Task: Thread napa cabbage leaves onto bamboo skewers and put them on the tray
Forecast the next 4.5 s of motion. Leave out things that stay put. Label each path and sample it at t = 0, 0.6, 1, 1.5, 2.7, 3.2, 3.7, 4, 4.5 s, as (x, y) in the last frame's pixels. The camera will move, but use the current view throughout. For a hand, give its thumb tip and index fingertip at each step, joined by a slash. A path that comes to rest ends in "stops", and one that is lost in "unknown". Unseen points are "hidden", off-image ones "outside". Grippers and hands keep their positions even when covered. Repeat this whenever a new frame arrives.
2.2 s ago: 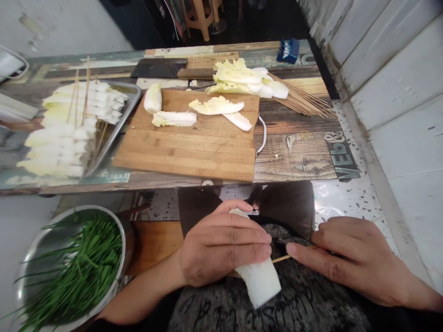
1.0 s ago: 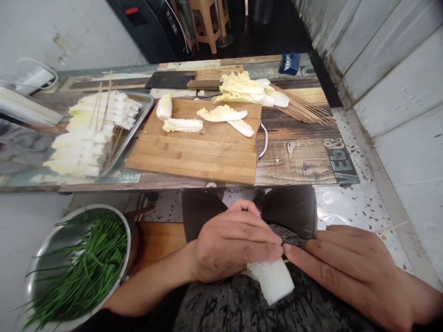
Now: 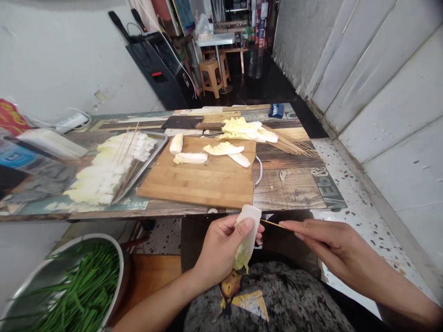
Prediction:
bamboo skewer: (276, 224) (275, 220) (273, 219) (273, 221) (293, 283) (287, 288) (292, 262) (279, 247) (348, 219)
broad napa cabbage leaf: (246, 239) (245, 237) (246, 235) (246, 231) (269, 287) (270, 294) (254, 270) (264, 249) (314, 199)
yellow-edged napa cabbage leaf: (224, 149) (224, 149) (224, 149) (224, 149) (224, 149) (224, 149) (224, 149) (224, 149) (235, 149)
left hand: (254, 219)/(261, 229) (257, 214)/(257, 222) (258, 215)/(258, 223) (259, 217)/(260, 226) (272, 278)/(284, 276) (270, 281)/(280, 282) (262, 269)/(276, 261) (273, 253)/(281, 245) (233, 155)/(238, 152)
right hand: (300, 236)/(276, 226) (299, 232)/(275, 222) (298, 231)/(273, 220) (294, 230)/(273, 224) (317, 282)/(288, 265) (314, 296)/(282, 273) (315, 260)/(296, 256) (292, 250)/(278, 251) (343, 225)/(333, 208)

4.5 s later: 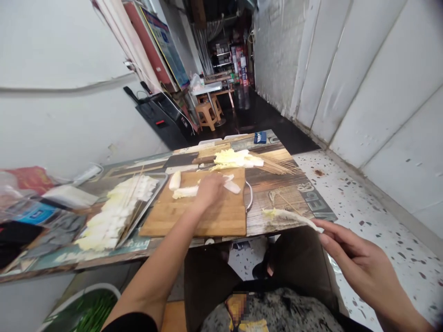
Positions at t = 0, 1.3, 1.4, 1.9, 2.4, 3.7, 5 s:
bamboo skewer: (323, 231) (240, 214) (237, 223) (233, 229) (236, 195) (218, 241) (225, 240)
broad napa cabbage leaf: (292, 217) (255, 224) (252, 226) (252, 231) (227, 184) (231, 232) (239, 231)
yellow-edged napa cabbage leaf: (225, 178) (216, 215) (216, 220) (217, 218) (187, 215) (198, 230) (209, 231)
left hand: (223, 183)/(229, 180) (205, 223)/(208, 217) (203, 228)/(207, 223) (206, 229)/(210, 223) (179, 230)/(179, 224) (184, 248)/(191, 238) (196, 242)/(205, 237)
right hand: (319, 238)/(310, 223) (283, 234)/(268, 222) (282, 237)/(265, 225) (285, 242)/(265, 231) (251, 202)/(241, 195) (258, 250)/(241, 238) (267, 248)/(252, 238)

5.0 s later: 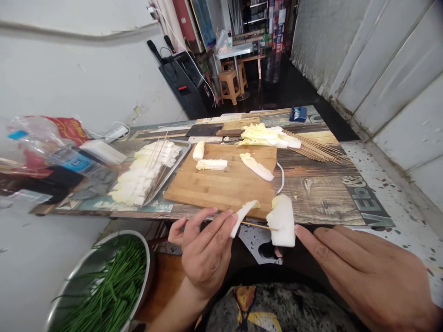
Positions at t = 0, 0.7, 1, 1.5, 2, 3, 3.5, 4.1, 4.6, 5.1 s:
bamboo skewer: (263, 227) (269, 223) (260, 224) (262, 228) (278, 234) (276, 237) (278, 238) (277, 240) (363, 194) (395, 206)
broad napa cabbage leaf: (282, 220) (286, 218) (276, 217) (278, 224) (270, 221) (268, 224) (269, 225) (270, 224) (324, 181) (356, 190)
yellow-edged napa cabbage leaf: (244, 213) (251, 211) (247, 209) (248, 212) (252, 216) (250, 224) (251, 226) (256, 227) (301, 190) (328, 195)
slender napa cabbage leaf: (257, 167) (257, 167) (257, 167) (257, 167) (257, 167) (257, 167) (257, 167) (257, 167) (257, 167) (265, 173)
left hand: (227, 222)/(238, 218) (237, 221)/(250, 217) (233, 222)/(242, 215) (229, 231)/(245, 223) (243, 237)/(258, 227) (235, 238)/(252, 225) (234, 245)/(255, 226) (243, 245)/(260, 231) (231, 206)/(238, 200) (260, 173)/(268, 173)
right hand: (326, 251)/(299, 232) (324, 249)/(301, 229) (310, 247)/(292, 228) (310, 249)/(292, 232) (295, 247)/(282, 232) (292, 252)/(278, 234) (297, 258)/(280, 238) (288, 247)/(280, 252) (363, 200)/(353, 192) (398, 215)/(385, 206)

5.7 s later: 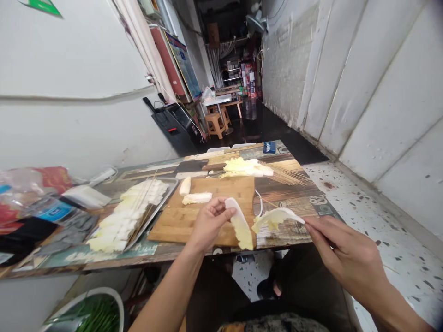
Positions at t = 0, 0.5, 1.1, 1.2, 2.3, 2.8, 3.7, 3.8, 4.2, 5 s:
bamboo skewer: (305, 223) (250, 224) (280, 237) (282, 238) (249, 234) (251, 242) (241, 255) (239, 254) (239, 251) (239, 245)
broad napa cabbage leaf: (283, 215) (276, 228) (273, 235) (273, 236) (278, 238) (276, 241) (267, 252) (265, 253) (267, 250) (271, 246)
yellow-edged napa cabbage leaf: (270, 220) (262, 230) (259, 235) (260, 236) (263, 240) (261, 244) (252, 258) (251, 257) (253, 253) (257, 247)
slender napa cabbage leaf: (239, 223) (227, 216) (236, 223) (237, 223) (236, 226) (246, 234) (228, 240) (229, 237) (226, 236) (234, 236)
left hand: (236, 208)/(232, 203) (221, 224)/(230, 219) (220, 229)/(226, 226) (220, 229)/(226, 226) (224, 232)/(233, 232) (234, 240)/(243, 238) (222, 270)/(234, 261) (221, 265)/(232, 256) (205, 238)/(210, 233) (213, 242)/(219, 239)
right hand: (311, 229)/(302, 222) (297, 245)/(287, 229) (301, 245)/(284, 234) (301, 245)/(285, 234) (310, 258)/(290, 243) (301, 257)/(287, 241) (313, 280)/(281, 262) (307, 275)/(279, 258) unknown

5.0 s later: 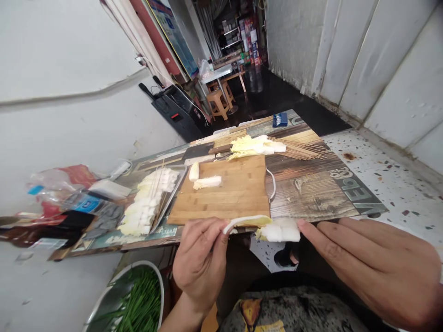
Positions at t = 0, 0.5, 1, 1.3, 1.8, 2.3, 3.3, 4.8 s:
bamboo skewer: (252, 230) (253, 231) (256, 230) (256, 234) (315, 220) (281, 275) (277, 305) (290, 308)
broad napa cabbage leaf: (289, 230) (290, 231) (290, 232) (282, 234) (295, 216) (296, 265) (281, 270) (296, 269)
yellow-edged napa cabbage leaf: (272, 231) (273, 233) (273, 236) (266, 238) (277, 221) (279, 261) (271, 270) (282, 277)
slender napa cabbage leaf: (246, 222) (247, 223) (250, 225) (253, 228) (254, 219) (247, 274) (259, 307) (260, 313)
left hand: (224, 228)/(230, 225) (226, 228)/(234, 227) (232, 230)/(241, 229) (239, 237)/(247, 234) (244, 235)/(233, 221) (244, 265)/(254, 258) (261, 295)/(268, 295) (263, 301)/(274, 295)
right hand: (333, 248)/(305, 230) (333, 246)/(305, 230) (333, 250)/(304, 231) (315, 248)/(294, 230) (322, 216)/(303, 211) (312, 250)/(295, 245) (300, 295)/(266, 276) (328, 312)/(284, 287)

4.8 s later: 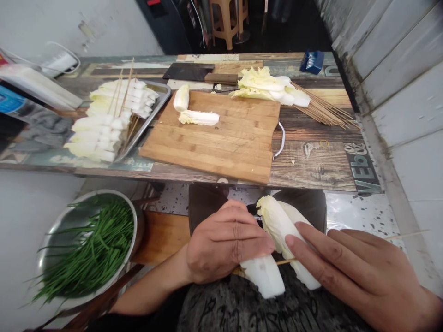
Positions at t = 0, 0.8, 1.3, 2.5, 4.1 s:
bamboo skewer: (285, 262) (276, 224) (280, 202) (273, 159) (262, 158)
broad napa cabbage leaf: (300, 231) (291, 223) (283, 214) (267, 136) (268, 139)
yellow-edged napa cabbage leaf: (282, 234) (278, 220) (269, 217) (256, 130) (258, 137)
slender napa cabbage leaf: (260, 267) (261, 223) (258, 209) (245, 128) (249, 131)
left hand: (264, 257)/(280, 253) (270, 221)/(278, 223) (267, 203)/(272, 216) (261, 172)/(255, 141) (291, 87)/(287, 85)
right hand: (326, 271)/(285, 244) (289, 228)/(266, 216) (284, 207)/(270, 205) (293, 171)/(281, 163) (275, 168)/(266, 167)

